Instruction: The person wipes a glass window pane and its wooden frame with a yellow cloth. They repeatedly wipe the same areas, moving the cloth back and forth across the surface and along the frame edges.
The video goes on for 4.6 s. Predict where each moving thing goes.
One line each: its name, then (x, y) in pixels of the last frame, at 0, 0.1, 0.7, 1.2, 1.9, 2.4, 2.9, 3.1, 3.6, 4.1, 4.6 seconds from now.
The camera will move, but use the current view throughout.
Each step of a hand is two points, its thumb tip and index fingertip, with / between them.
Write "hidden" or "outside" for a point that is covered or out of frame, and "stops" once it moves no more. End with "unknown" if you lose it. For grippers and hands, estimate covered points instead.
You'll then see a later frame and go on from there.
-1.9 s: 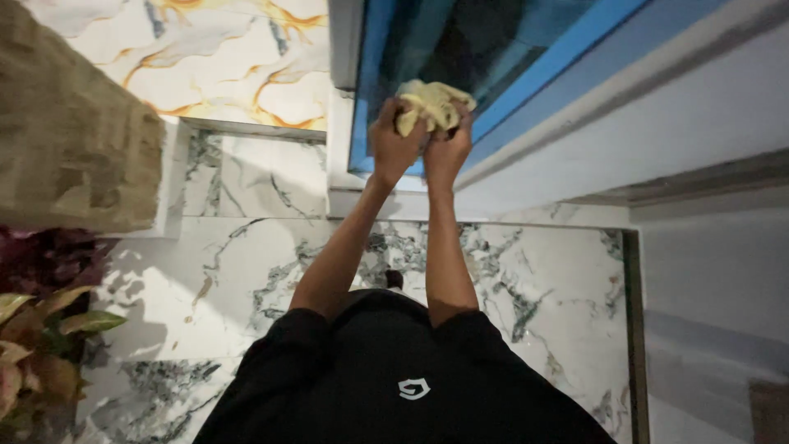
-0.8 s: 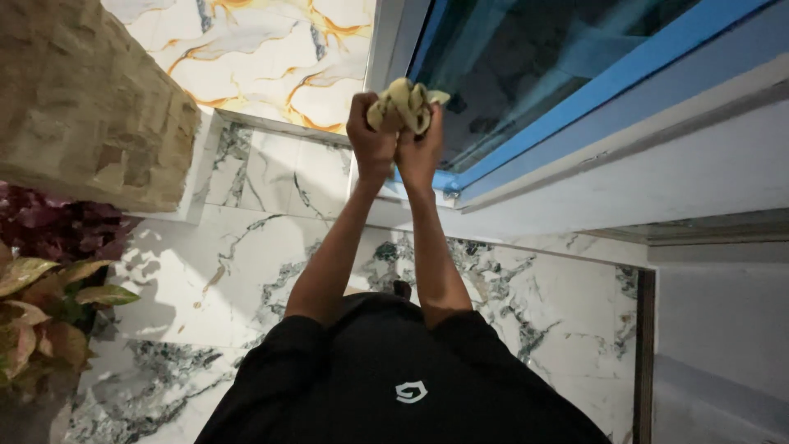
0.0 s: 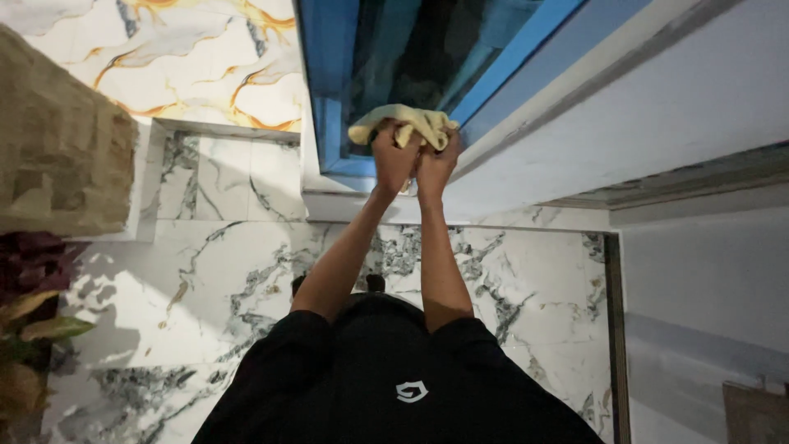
yellow cloth: (409, 125) (391, 124) (328, 111) (416, 114) (334, 113) (384, 119) (413, 126) (399, 126) (325, 111) (364, 119) (435, 148)
left hand: (419, 130)/(412, 120) (394, 130)/(386, 121) (323, 108)/(316, 103) (432, 125)/(425, 116) (317, 111)/(308, 114) (370, 126)/(362, 118) (422, 138)/(412, 132) (401, 137)/(386, 128) (305, 107)/(303, 119) (352, 125)/(348, 123) (416, 175)/(409, 163)
right hand: (429, 137)/(442, 125) (414, 135)/(421, 122) (347, 130)/(357, 116) (443, 131)/(449, 124) (340, 122)/(349, 102) (407, 123)/(408, 115) (432, 133)/(435, 128) (403, 135)/(409, 125) (325, 133)/(333, 112) (379, 132)/(388, 122) (449, 165)/(459, 158)

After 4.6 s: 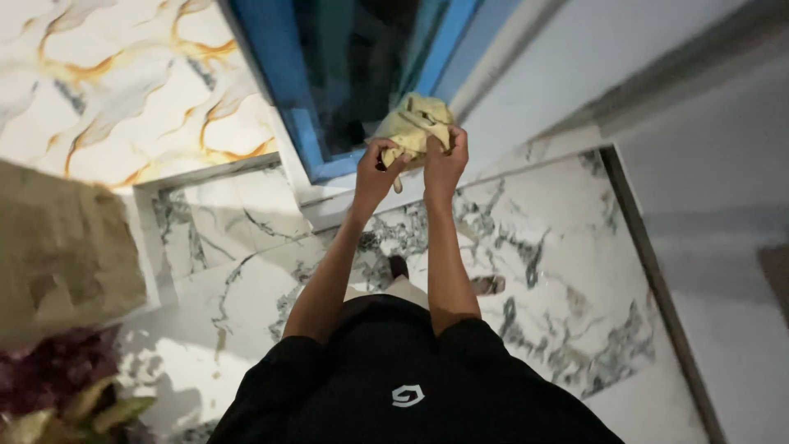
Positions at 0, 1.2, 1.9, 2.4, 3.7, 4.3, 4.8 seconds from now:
yellow cloth: (415, 126) (729, 254) outside outside outside outside outside
left hand: (406, 158)/(396, 148) (702, 223)/(702, 218) outside outside outside outside outside
right hand: (434, 137)/(441, 127) (769, 278)/(775, 281) outside outside outside outside outside

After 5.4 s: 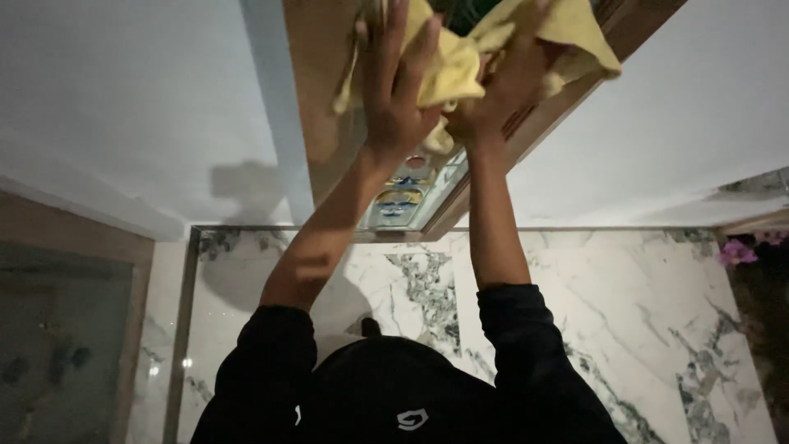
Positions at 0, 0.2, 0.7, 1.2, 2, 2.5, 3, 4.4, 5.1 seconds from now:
yellow cloth: (462, 62) (466, 47) (463, 65) (460, 63) (461, 67) (447, 101) (447, 103) (456, 78) (433, 144)
left hand: (444, 69)/(430, 27) (460, 59)/(440, 6) (456, 83)/(431, 27) (449, 73)/(435, 29) (451, 85)/(435, 34) (443, 107)/(433, 68) (437, 103)/(430, 66) (455, 96)/(436, 44) (426, 148)/(426, 126)
right hand: (449, 55)/(535, 11) (456, 54)/outside (461, 66)/(517, 26) (468, 65)/(513, 25) (463, 68)/(514, 33) (441, 113)/(484, 86) (444, 115)/(482, 89) (466, 85)/(504, 49) (412, 154)/(453, 124)

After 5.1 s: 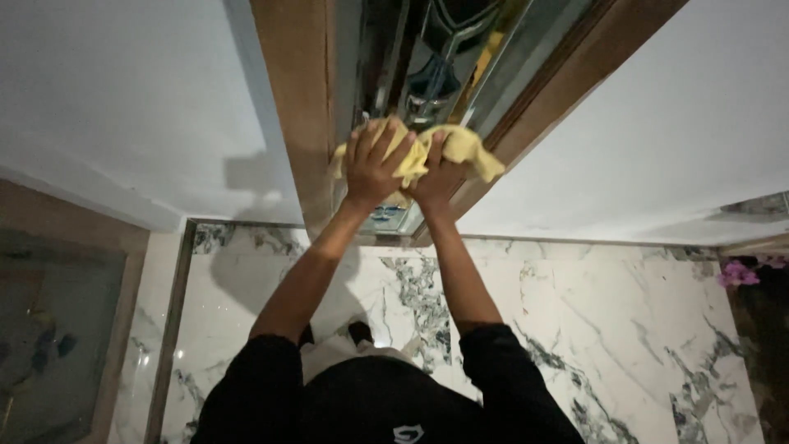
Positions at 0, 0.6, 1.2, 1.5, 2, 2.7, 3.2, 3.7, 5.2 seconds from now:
yellow cloth: (419, 153) (459, 73) (457, 79) (459, 76) (452, 81) (438, 130) (457, 75) (453, 46) (442, 80)
left hand: (412, 157)/(412, 134) (440, 91)/(434, 47) (448, 90)/(434, 38) (454, 93)/(435, 38) (448, 94)/(431, 43) (429, 131)/(416, 94) (408, 56)/(412, 17) (426, 60)/(452, 14) (415, 79)/(441, 47)
right hand: (400, 161)/(441, 134) (451, 88)/(500, 46) (441, 80)/(496, 47) (433, 83)/(495, 50) (443, 89)/(491, 51) (453, 147)/(461, 121) (522, 52)/(536, 44) (495, 36)/outside (479, 77)/(507, 40)

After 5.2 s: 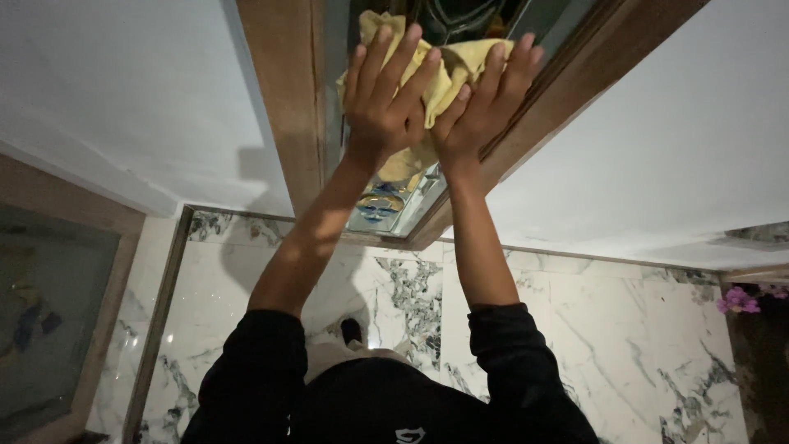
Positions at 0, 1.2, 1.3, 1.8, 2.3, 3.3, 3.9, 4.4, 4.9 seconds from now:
yellow cloth: (434, 84) (446, 85) (443, 89) (406, 173) (435, 100) (405, 174) (352, 119) (308, 33) (306, 65)
left hand: (407, 82)/(434, 50) (433, 42)/(435, 23) (430, 50)/(429, 26) (400, 164)/(402, 147) (403, 67)/(401, 29) (388, 166)/(396, 146) (264, 63)/(257, 18) (246, 1)/outside (287, 73)/(276, 46)
right hand: (472, 84)/(501, 47) (485, 35)/outside (472, 63)/(501, 23) (416, 165)/(430, 148) (488, 87)/(498, 47) (427, 172)/(431, 153) (433, 123)/(428, 95) (294, 25)/outside (300, 56)/(326, 17)

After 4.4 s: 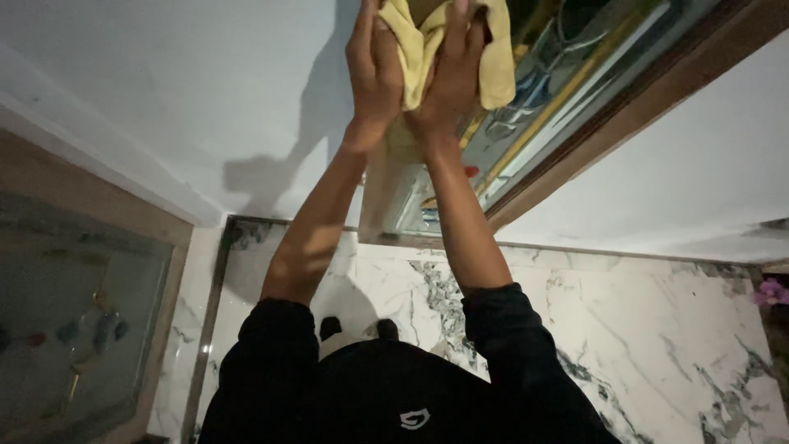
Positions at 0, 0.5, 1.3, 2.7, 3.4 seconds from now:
yellow cloth: (432, 52) (418, 79) (421, 167) (651, 93) (617, 127)
left hand: (378, 27)/outside (393, 87)/(380, 64) (397, 166)/(389, 137) (632, 99)/(655, 62) (619, 133)/(614, 93)
right hand: (422, 45)/(462, 3) (421, 71)/(453, 37) (417, 179)/(436, 156) (642, 89)/(694, 48) (598, 143)/(644, 96)

